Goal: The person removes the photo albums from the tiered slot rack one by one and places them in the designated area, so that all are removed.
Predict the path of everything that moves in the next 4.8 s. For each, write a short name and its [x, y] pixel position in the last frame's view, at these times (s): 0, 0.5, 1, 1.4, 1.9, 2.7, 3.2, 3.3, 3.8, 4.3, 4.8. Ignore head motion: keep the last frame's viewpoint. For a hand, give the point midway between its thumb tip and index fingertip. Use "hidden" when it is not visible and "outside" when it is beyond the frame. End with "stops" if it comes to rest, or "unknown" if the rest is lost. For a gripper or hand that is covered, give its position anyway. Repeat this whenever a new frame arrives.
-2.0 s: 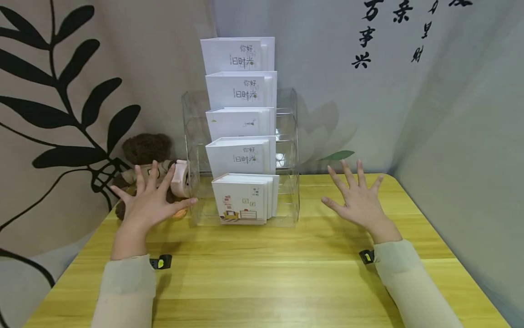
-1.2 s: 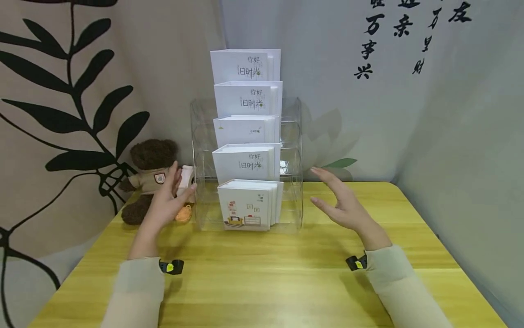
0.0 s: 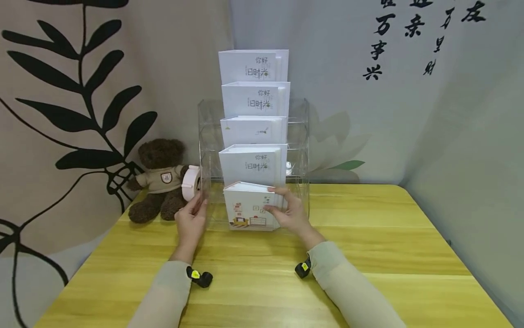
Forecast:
white photo album with yellow and red cartoon cover: [251, 207] [239, 212] [239, 205] [248, 196] [284, 174] [358, 165] [356, 176] [351, 185] [347, 188] [340, 194] [336, 198]
right hand: [262, 200] [248, 211] [251, 206] [261, 195] [303, 171] [376, 160] [370, 168] [362, 174] [344, 200] [351, 193] [346, 200]

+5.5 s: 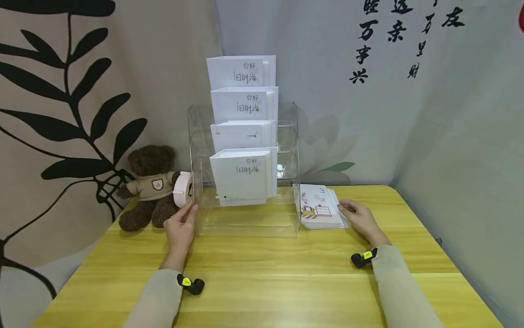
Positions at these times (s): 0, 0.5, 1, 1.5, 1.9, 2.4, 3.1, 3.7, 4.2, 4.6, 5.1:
white photo album with black Chinese lettering: [244, 177] [244, 177] [242, 178] [240, 178] [240, 181] [243, 187] [242, 183] [252, 183] [274, 169] [295, 159] [304, 156]
right hand: [334, 204] [319, 174] [257, 155] [250, 162] [252, 170] [256, 186] [253, 188] [268, 175] [296, 159] [319, 149] [329, 146]

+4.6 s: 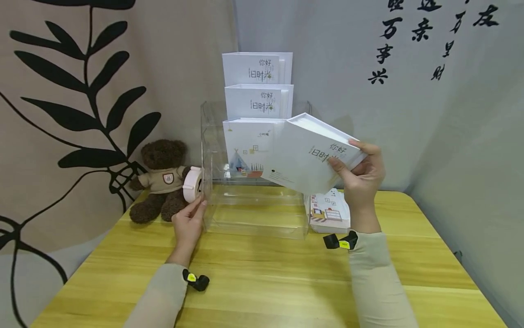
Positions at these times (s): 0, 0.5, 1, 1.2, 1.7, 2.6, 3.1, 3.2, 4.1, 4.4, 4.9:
white photo album with black Chinese lettering: [312, 156] [322, 153] [333, 151] [340, 151] [366, 163] [387, 197] [388, 197] [389, 197] [397, 195] [381, 206] [377, 207]
right hand: [335, 150] [346, 147] [358, 147] [365, 146] [389, 156] [400, 186] [377, 214] [378, 214] [407, 201] [394, 209] [392, 211]

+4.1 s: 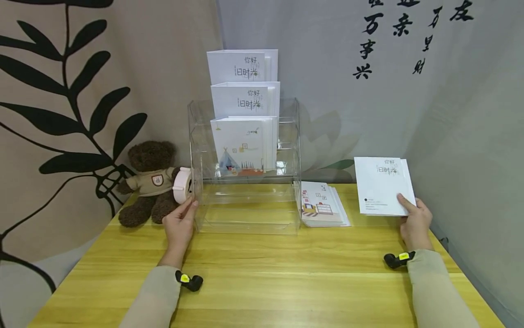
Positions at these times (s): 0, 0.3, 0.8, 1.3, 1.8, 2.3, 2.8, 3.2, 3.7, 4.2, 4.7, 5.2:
white photo album with black Chinese lettering: [383, 187] [369, 198] [365, 200] [362, 202] [361, 202] [361, 202] [352, 200] stops
right hand: [393, 193] [382, 200] [380, 202] [376, 204] [373, 204] [372, 200] [342, 179] [297, 158] [284, 144] [274, 142] [253, 130] [247, 141]

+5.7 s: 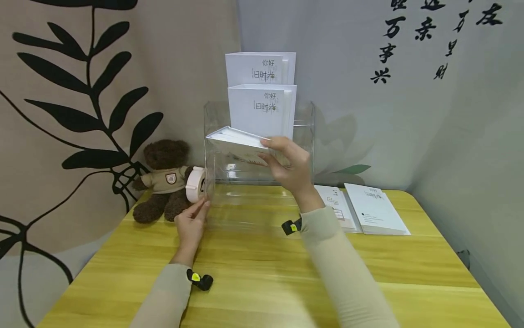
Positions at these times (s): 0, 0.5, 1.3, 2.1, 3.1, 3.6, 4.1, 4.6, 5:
white photo album with blue tent cover: [243, 149] [272, 163] [284, 165] [318, 162] [271, 203] [239, 284] [243, 273] [244, 271] [243, 277]
right hand: [257, 150] [289, 158] [309, 158] [346, 156] [291, 187] [245, 247] [251, 241] [252, 239] [251, 244]

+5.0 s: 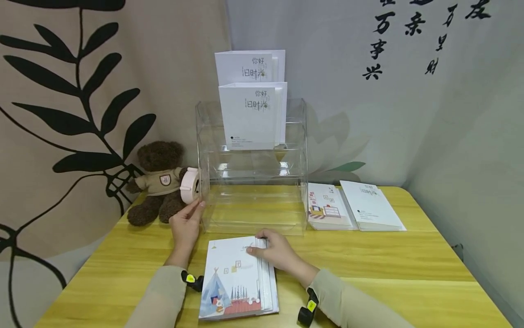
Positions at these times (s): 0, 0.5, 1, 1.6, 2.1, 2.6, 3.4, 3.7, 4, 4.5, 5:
right hand: [246, 244] [248, 245] [248, 240] [245, 237] [242, 236] [244, 236] [247, 234] [250, 227] [263, 176] [265, 93] [253, 101]

